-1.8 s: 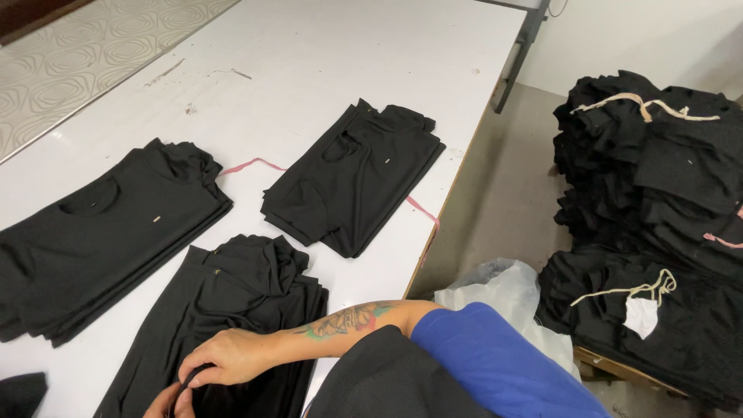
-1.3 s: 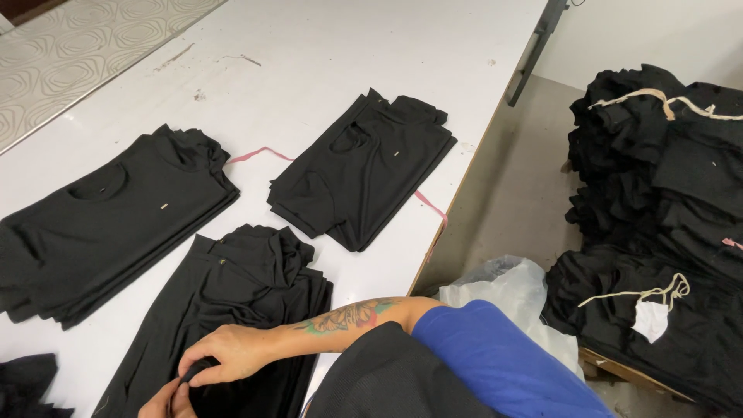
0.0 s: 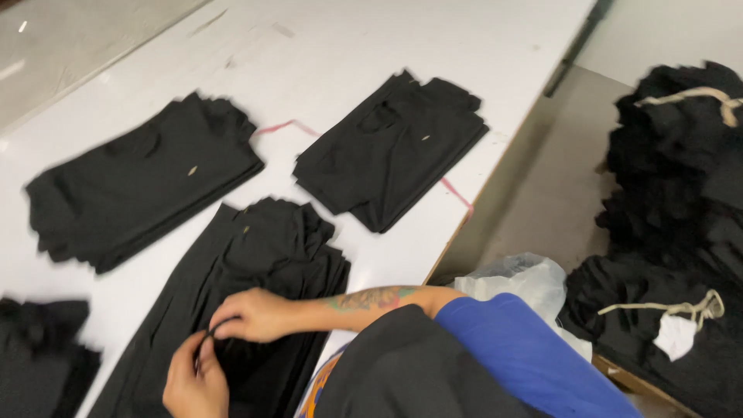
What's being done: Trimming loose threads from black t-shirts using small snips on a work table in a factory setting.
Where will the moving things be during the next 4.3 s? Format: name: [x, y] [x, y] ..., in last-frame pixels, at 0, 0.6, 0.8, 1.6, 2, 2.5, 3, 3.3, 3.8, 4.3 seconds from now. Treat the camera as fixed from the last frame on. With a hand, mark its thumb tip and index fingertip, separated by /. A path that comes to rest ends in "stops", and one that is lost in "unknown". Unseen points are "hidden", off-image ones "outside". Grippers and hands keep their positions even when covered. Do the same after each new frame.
small thread snips: hidden [190, 368] [190, 365] [207, 365] [206, 364] [207, 366] hidden hidden hidden hidden
black t-shirt: [238, 319] [194, 365] [195, 363] [191, 370] [190, 372] [190, 372] [204, 367] [218, 358] outside [78, 349]
left hand: [201, 340]/[197, 335] [198, 350]/[191, 343] [199, 349]/[190, 344] [218, 356]/[200, 352] [217, 354]/[202, 353] [215, 357]/[201, 355] outside outside outside outside
right hand: [219, 334]/[211, 330] [214, 330]/[202, 328] [209, 334]/[198, 329] [211, 341]/[211, 334] [218, 346]/[215, 338] [214, 349]/[213, 339] [282, 287]/[276, 265] [314, 280]/[318, 265] unknown

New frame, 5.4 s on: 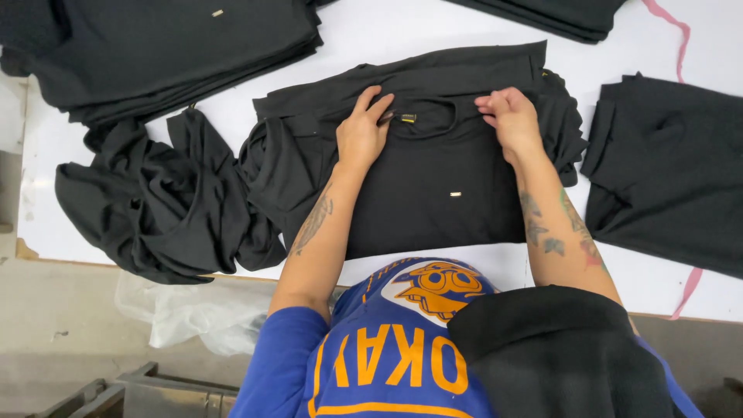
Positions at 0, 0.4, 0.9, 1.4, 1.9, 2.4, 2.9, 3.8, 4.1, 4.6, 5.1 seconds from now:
black t-shirt: [418, 168] [422, 165] [420, 175] [456, 153] [451, 153] stops
left hand: [389, 115]/[394, 96] [392, 114]/[393, 95] [403, 119]/[405, 100] [417, 143]/[428, 133] [411, 147]/[410, 143] [410, 152]/[408, 152] [408, 155]/[403, 157] stops
right hand: [489, 97]/[483, 99] [467, 107]/[470, 105] [462, 115]/[470, 116] [430, 141]/[432, 134] [423, 159]/[425, 145] [420, 158]/[415, 150] [413, 161]/[412, 153] [418, 161]/[413, 161] [416, 162]/[413, 162] stops

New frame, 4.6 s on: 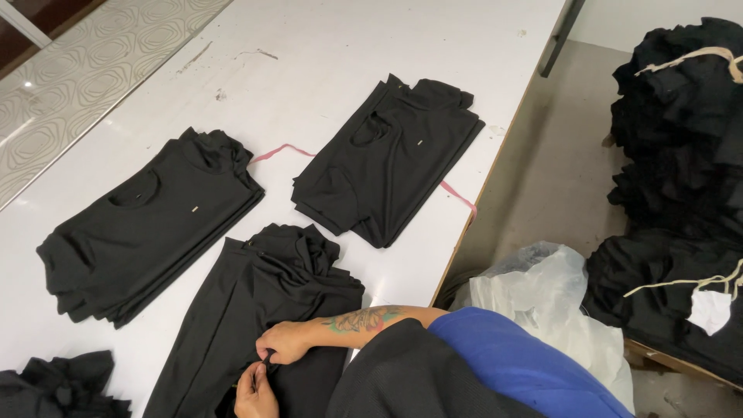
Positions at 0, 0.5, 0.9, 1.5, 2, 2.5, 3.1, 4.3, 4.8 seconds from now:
black t-shirt: [265, 331] [265, 330] [266, 331] [264, 330] [264, 328] [247, 371] [247, 387] [245, 386] [239, 391]
left hand: [260, 363]/[260, 362] [260, 364]/[261, 362] [260, 364]/[263, 363] [260, 364]/[261, 363] [260, 363]/[260, 362] [259, 369]/[257, 363] [264, 381]/[247, 370] [260, 374]/[248, 368] [252, 372]/[247, 366]
right hand: [271, 360]/[265, 359] [269, 362]/[264, 358] [270, 362]/[264, 358] [269, 362]/[263, 358] [269, 361]/[264, 358] [271, 371]/[263, 362] [266, 355]/[259, 350] [268, 361]/[261, 356] [257, 368]/[251, 359]

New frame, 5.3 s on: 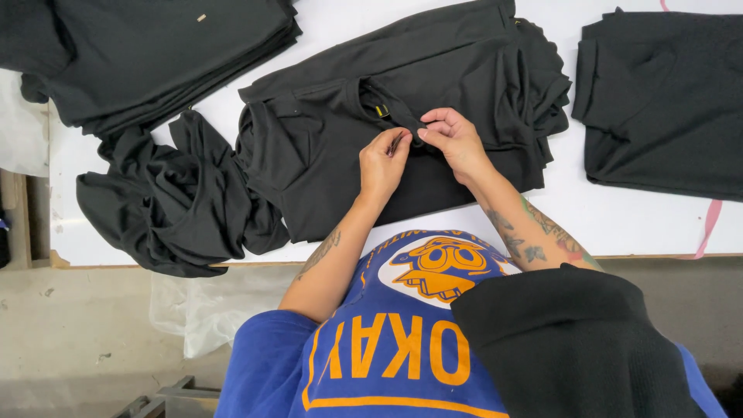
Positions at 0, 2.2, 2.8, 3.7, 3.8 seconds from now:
small thread snips: [394, 146] [607, 125] hidden hidden hidden
black t-shirt: [397, 137] [686, 109] [659, 110] stops
black t-shirt: hidden [424, 116] [424, 116] [439, 109] [438, 108]
left hand: [408, 136]/[408, 132] [619, 125]/[616, 114] [494, 155]/[496, 143] [421, 71]/[426, 56] [421, 73]/[424, 59]
right hand: [420, 132]/[424, 117] outside [693, 83]/[712, 67] [438, 59]/[431, 62] [442, 59]/[432, 64]

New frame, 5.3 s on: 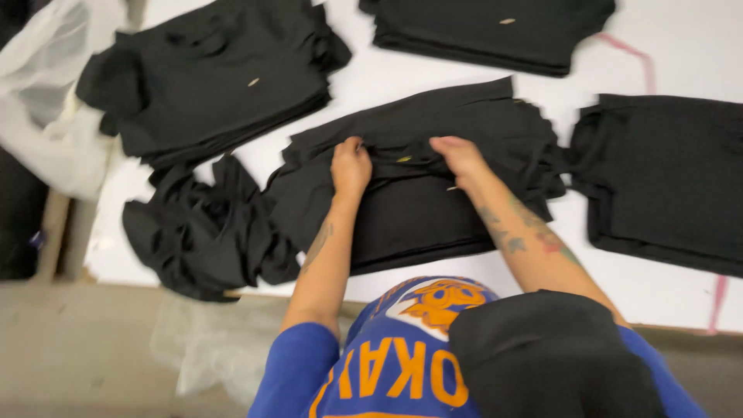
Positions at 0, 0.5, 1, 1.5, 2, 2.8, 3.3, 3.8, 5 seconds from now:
small thread snips: hidden [334, 165] [343, 167] [328, 167] [329, 168] hidden hidden hidden [375, 125]
black t-shirt: [418, 186] [413, 198] [413, 201] [414, 198] [420, 192] [436, 178] [645, 143] [670, 184] [670, 184]
black t-shirt: hidden hidden hidden hidden hidden hidden [500, 167] [500, 167] [398, 164]
left hand: [356, 150]/[354, 143] [352, 160]/[355, 163] [354, 160]/[358, 167] [345, 159]/[347, 168] [344, 161]/[344, 179] [300, 212]/[307, 192] outside [621, 260]/[629, 253] [379, 130]/[373, 116]
right hand: [424, 139]/[430, 137] [443, 146]/[443, 138] [443, 148]/[444, 139] [444, 148]/[446, 138] [453, 141]/[451, 132] [675, 173]/[672, 164] unknown

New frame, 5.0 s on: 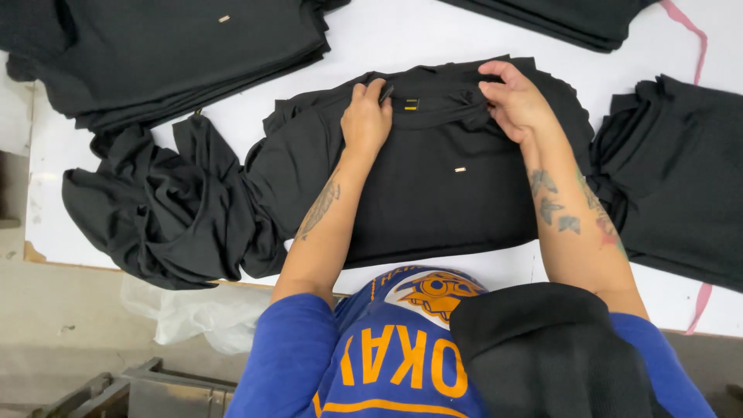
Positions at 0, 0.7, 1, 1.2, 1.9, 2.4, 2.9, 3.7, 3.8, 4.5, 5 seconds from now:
small thread snips: [385, 94] [412, 130] [427, 149] [426, 158] [449, 167] [433, 162] [442, 170] [435, 195] [442, 197] [417, 174] [419, 182]
black t-shirt: [424, 168] [427, 172] [437, 183] [440, 195] [448, 213] [448, 213] [446, 215] [445, 215] [449, 217] [449, 212] [451, 221]
left hand: [390, 100]/[383, 82] [457, 134]/[460, 102] [452, 143]/[454, 134] [439, 157]/[447, 137] [440, 171]/[458, 146] [423, 166]/[438, 139] [432, 175]/[450, 152] [443, 174]/[451, 164] [442, 171]/[456, 166] [433, 170]/[432, 159] [441, 171]/[442, 166]
right hand: [480, 87]/[476, 74] [477, 110]/[474, 103] [462, 141]/[461, 134] [460, 149]/[456, 144] [456, 162]/[452, 160] [455, 162]/[449, 159] [453, 165]/[445, 160] [451, 169]/[446, 163] [451, 170]/[445, 165] [458, 172]/[456, 164] [460, 164]/[458, 163]

